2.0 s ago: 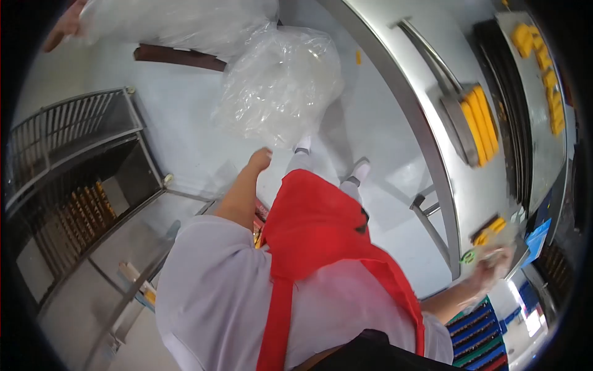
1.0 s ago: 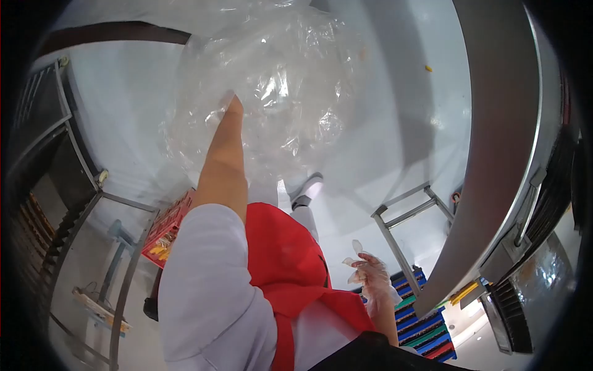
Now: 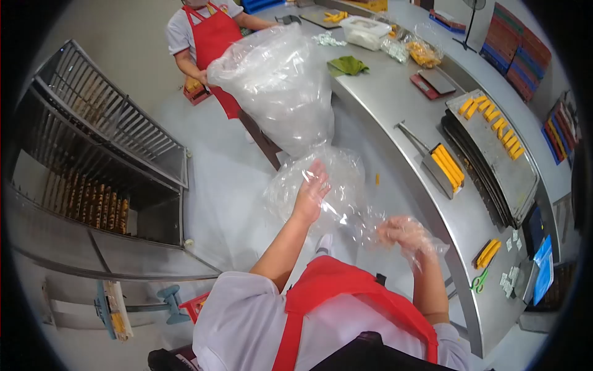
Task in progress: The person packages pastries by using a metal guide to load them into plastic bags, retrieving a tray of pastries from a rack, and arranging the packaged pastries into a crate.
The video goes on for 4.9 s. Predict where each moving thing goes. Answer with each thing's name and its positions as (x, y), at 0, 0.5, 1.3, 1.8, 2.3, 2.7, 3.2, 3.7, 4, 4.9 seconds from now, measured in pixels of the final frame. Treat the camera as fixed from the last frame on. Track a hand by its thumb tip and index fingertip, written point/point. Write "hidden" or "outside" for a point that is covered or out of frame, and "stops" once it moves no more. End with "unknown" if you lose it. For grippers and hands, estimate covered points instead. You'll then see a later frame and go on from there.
small clear plastic bag: (347, 213) (360, 197) (380, 189) (377, 219) (410, 243) (390, 232) (358, 214) (355, 206) (361, 205) (394, 213)
left hand: (321, 174)/(318, 163) (319, 167)/(332, 162) (334, 168)/(333, 158) (327, 198)/(340, 178) (269, 197)/(269, 176) (304, 197)/(305, 174) (352, 196)/(352, 172) (347, 193)/(346, 169) (337, 196)/(342, 169) (331, 199)/(331, 174)
right hand: (385, 232)/(383, 232) (396, 228)/(395, 228) (429, 203)/(429, 204) (418, 218)/(419, 221) (418, 232)/(421, 214) (407, 183)/(406, 172) (347, 171)/(338, 162) (345, 172)/(338, 166) (354, 165)/(348, 157) (392, 180)/(391, 174)

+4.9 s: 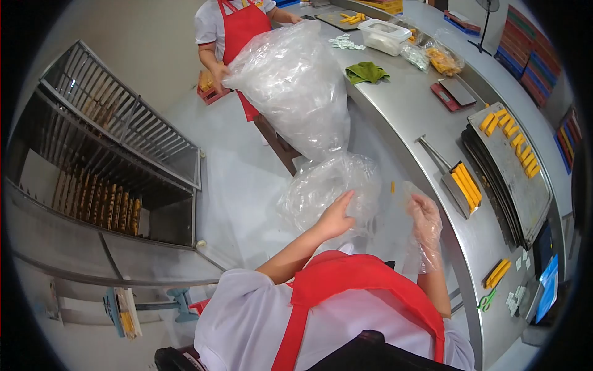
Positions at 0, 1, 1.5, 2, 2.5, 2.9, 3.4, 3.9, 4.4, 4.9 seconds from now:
large clear sack of plastic bags: (329, 193) (329, 193) (329, 193) (329, 193) (329, 193) (337, 197) (316, 189) (244, 207) (223, 165) (254, 55)
small clear plastic bag: (412, 237) (417, 238) (414, 242) (399, 260) (402, 269) (409, 273) (416, 278) hidden hidden hidden
left hand: (350, 219)/(351, 192) (349, 216)/(349, 187) (341, 218)/(344, 189) (373, 234)/(380, 207) (320, 204)/(301, 184) (319, 203)/(317, 202) (271, 167)/(278, 163) (126, 117)/(129, 106) (122, 56)/(125, 52) outside
right hand: (412, 203)/(412, 196) (420, 210)/(418, 205) (415, 211)/(414, 207) (381, 233)/(392, 217) (408, 267)/(410, 267) (419, 306)/(419, 308) (425, 293)/(427, 294) (429, 282)/(431, 281) (422, 283)/(423, 283) (410, 248)/(412, 251)

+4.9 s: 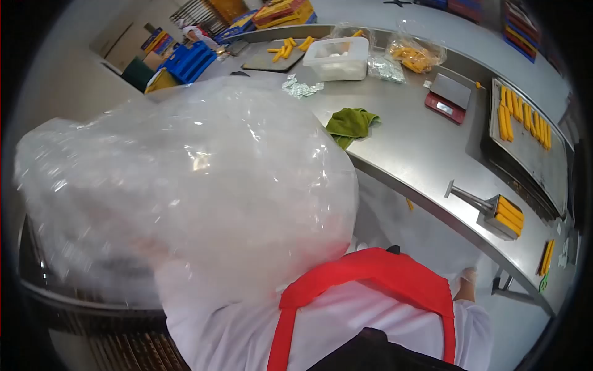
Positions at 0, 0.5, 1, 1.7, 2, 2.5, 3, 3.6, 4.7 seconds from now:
large clear sack of plastic bags: (208, 185) (244, 170) (251, 162) (271, 172) stops
small clear plastic bag: hidden hidden hidden (473, 266) (476, 261) (464, 242) (436, 115) (480, 176) (491, 188)
metal loading guide with handle: (498, 215) (498, 215) (498, 215) (498, 215) (498, 215) (498, 215) (502, 217) (527, 239) (497, 204)
bunch of yellow pastry sticks: (510, 215) (510, 215) (510, 215) (510, 215) (510, 215) (510, 215) (510, 217) (536, 236) (497, 198)
left hand: (94, 146)/(96, 140) (142, 123)/(144, 118) (177, 87)/(179, 89) (224, 87)/(223, 82) (490, 254)/(492, 236) (458, 224)/(470, 220) (429, 134)/(444, 122) (490, 180)/(503, 168) (493, 211)/(511, 181)
right hand: (464, 271)/(466, 271) (467, 277)/(468, 277) (464, 269)/(464, 269) (483, 268)/(482, 261) (495, 259)/(492, 257) (482, 247)/(481, 244) (507, 199)/(487, 190) (529, 244)/(517, 239) (521, 207)/(526, 206)

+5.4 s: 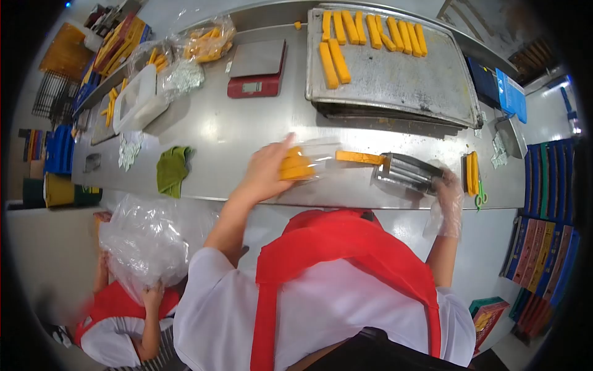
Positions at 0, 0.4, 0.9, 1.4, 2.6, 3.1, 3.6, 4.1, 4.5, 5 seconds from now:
small clear plastic bag: (306, 161) (241, 57) (239, 115) (256, 169) (284, 190) (279, 200) (248, 121) (258, 52) (253, 53) (253, 53)
metal loading guide with handle: (408, 173) (389, 172) stops
bunch of yellow pastry sticks: (295, 164) (239, 60) (238, 118) (242, 186) (264, 194) (265, 199) (237, 131) (252, 55) (247, 56) (247, 56)
single yellow pastry stick: (360, 158) (360, 158) (321, 136) (284, 66) (282, 177) (256, 213) (244, 140) hidden hidden hidden
left hand: (292, 179)/(291, 134) (243, 66)/(232, 30) (216, 114)/(237, 92) (233, 158)/(265, 144) (269, 175)/(295, 168) (252, 188)/(268, 176) (232, 125)/(244, 83) (260, 49)/(252, 20) (249, 127)/(239, 110) (178, 190)/(167, 182)
right hand: (436, 182)/(438, 167) (416, 180)/(423, 172) (345, 149)/(347, 145) (334, 51)/(333, 44) (321, 155)/(303, 148) (299, 205)/(290, 197) (376, 88)/(375, 91) (447, 144)/(445, 142) (327, 27)/(330, 21) (320, 45)/(320, 29)

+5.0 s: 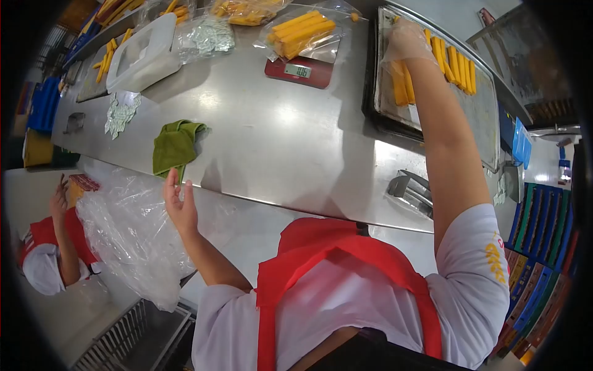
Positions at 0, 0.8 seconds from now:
left hand: (186, 181)/(172, 168) (306, 40)/(302, 3)
right hand: (387, 50)/(391, 34) (441, 98)/(446, 87)

